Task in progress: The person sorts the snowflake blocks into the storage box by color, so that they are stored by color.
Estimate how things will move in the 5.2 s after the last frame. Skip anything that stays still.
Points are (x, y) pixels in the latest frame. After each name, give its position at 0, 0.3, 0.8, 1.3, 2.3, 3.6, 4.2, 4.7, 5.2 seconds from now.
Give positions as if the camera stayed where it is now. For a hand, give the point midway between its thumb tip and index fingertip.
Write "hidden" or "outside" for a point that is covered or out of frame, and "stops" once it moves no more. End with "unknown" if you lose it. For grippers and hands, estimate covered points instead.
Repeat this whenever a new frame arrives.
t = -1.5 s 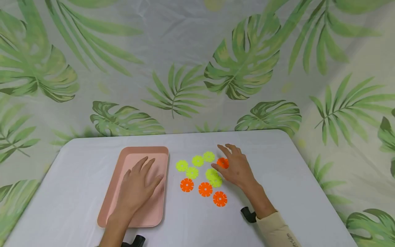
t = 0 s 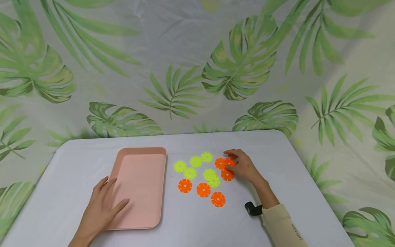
orange snowflake block: (229, 164) (229, 164) (230, 163) (230, 163) (217, 155) (191, 156) (178, 159) (169, 159) (162, 158)
left hand: (128, 187) (124, 188) (121, 193) (119, 198) stops
right hand: (228, 160) (228, 161) (228, 162) (229, 162) (218, 152) (194, 152) (182, 156) (173, 156) (165, 154)

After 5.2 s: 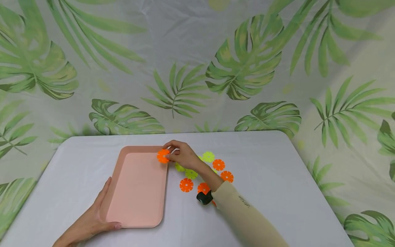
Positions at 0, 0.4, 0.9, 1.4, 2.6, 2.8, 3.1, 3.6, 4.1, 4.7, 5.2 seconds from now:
right hand: (167, 153) (163, 152) (162, 155) (161, 156) (166, 151) (168, 150) (173, 149) (183, 150) (193, 150) (203, 152) (214, 155)

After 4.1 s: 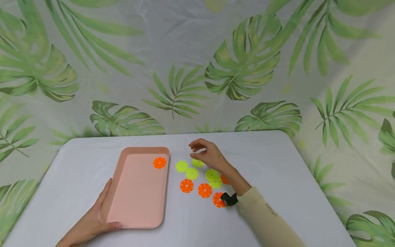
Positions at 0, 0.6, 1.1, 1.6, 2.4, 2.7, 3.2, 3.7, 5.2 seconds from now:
orange snowflake block: (219, 165) (219, 165) (219, 165) (219, 165) (219, 165) (219, 165) (217, 164) (216, 162) (196, 159)
right hand: (193, 150) (203, 153) (214, 156) (221, 157) (223, 165) (221, 165) (220, 164) (219, 163) (200, 158)

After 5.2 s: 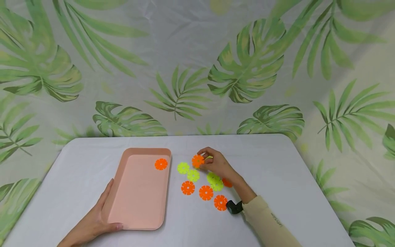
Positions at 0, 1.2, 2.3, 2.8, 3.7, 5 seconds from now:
orange snowflake block: (198, 161) (176, 157) (157, 162) (151, 162) (151, 162) (148, 165)
right hand: (201, 160) (179, 157) (162, 160) (155, 160) (154, 161) (170, 152)

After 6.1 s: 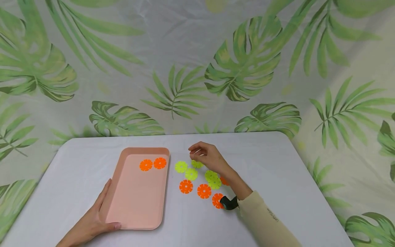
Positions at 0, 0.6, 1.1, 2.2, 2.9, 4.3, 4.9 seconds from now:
orange snowflake block: (225, 180) (225, 180) (225, 180) (225, 180) (225, 180) (228, 172) (219, 168)
right hand: (192, 153) (202, 157) (210, 163) (228, 169) (231, 175) (230, 171) (221, 164)

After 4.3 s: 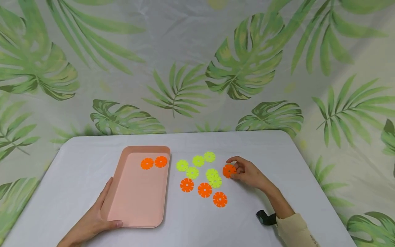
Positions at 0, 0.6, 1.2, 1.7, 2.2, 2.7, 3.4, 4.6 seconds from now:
orange snowflake block: (229, 171) (220, 167) (212, 165) (208, 167) (200, 166) (188, 163) (172, 163) (148, 166)
right hand: (232, 170) (222, 163) (213, 160) (209, 164) (203, 164) (190, 162) (175, 161) (153, 164)

